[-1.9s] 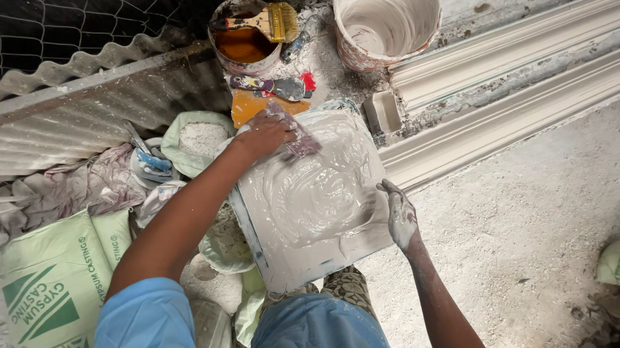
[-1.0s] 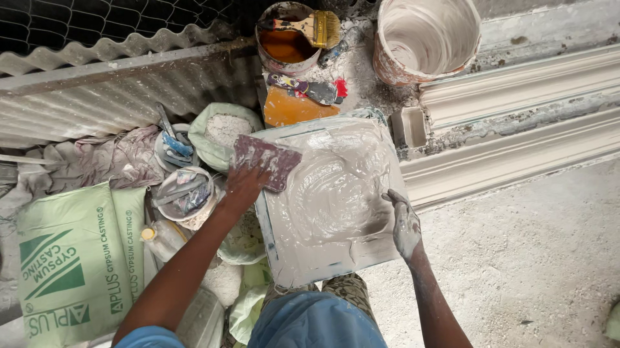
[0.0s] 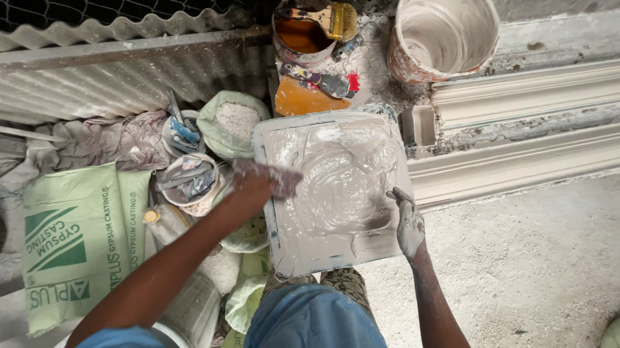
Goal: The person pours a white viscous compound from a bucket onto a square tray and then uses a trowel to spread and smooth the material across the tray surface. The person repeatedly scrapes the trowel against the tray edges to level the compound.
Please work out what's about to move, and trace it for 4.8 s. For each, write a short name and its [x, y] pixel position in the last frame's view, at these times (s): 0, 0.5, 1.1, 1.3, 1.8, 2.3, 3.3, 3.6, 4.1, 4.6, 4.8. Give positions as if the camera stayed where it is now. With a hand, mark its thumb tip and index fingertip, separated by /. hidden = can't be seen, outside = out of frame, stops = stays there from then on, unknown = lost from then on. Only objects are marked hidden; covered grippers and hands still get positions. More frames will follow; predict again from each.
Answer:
maroon rectangular scraper trowel: [266, 179] [287, 199] [260, 185] [265, 150] [268, 247] [245, 252] [294, 235] [311, 240] [362, 235] [341, 245] [344, 236]
left hand: [266, 199]/[276, 185] [278, 221]/[289, 209] [263, 216]/[268, 196] [268, 174]/[278, 159] [268, 261]/[275, 250] [239, 274]/[252, 257] [282, 268]/[284, 251] [323, 259]/[312, 246] [374, 249]/[365, 238] [334, 244]/[334, 240] [338, 244]/[332, 236]
right hand: [408, 199]/[397, 188] [398, 195]/[387, 183] [396, 194]/[384, 182] [399, 195]/[385, 183] [410, 198]/[392, 187] [434, 211]/[414, 200] [424, 218]/[405, 204] [418, 200]/[400, 190] [406, 198]/[395, 208] [396, 209]/[377, 221] [394, 208]/[377, 222]

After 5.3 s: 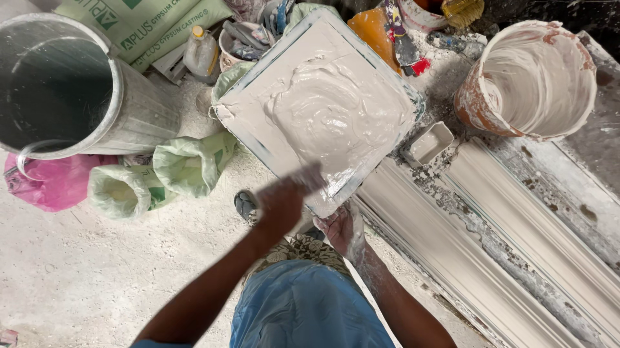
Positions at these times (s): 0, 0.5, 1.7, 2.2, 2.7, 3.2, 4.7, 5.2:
maroon rectangular scraper trowel: [294, 186] [315, 209] [342, 62] [393, 115] [392, 115] [356, 164] [393, 117] [344, 163]
left hand: [300, 194]/[300, 186] [318, 234]/[318, 217] [365, 81]/[365, 57] [393, 139]/[402, 123] [381, 134]/[395, 137] [348, 173]/[360, 177] [380, 127]/[397, 137] [324, 168]/[338, 171]
right hand: [352, 199]/[332, 197] [352, 205]/[331, 201] [397, 211]/[377, 200] [406, 198]/[389, 187] [409, 206]/[391, 194] [398, 201]/[385, 190] [397, 204]/[392, 192] [398, 200]/[391, 188]

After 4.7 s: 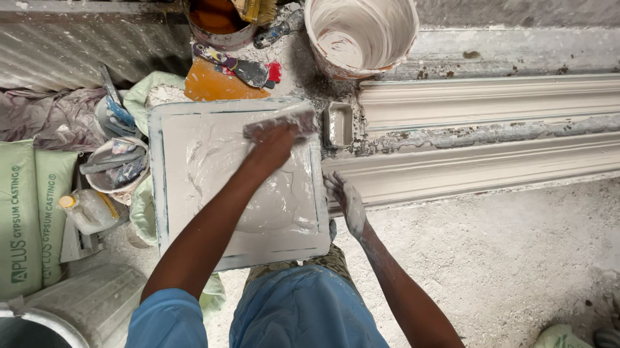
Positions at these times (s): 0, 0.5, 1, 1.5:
maroon rectangular scraper trowel: [281, 127] [285, 200] [280, 222] [179, 216]
left hand: [281, 143]/[299, 135] [276, 220]/[288, 210] [279, 243]/[282, 238] [186, 248]/[182, 234]
right hand: [349, 182]/[336, 172] [346, 177]/[332, 170] [279, 178]/[272, 186] [277, 169]/[275, 163]

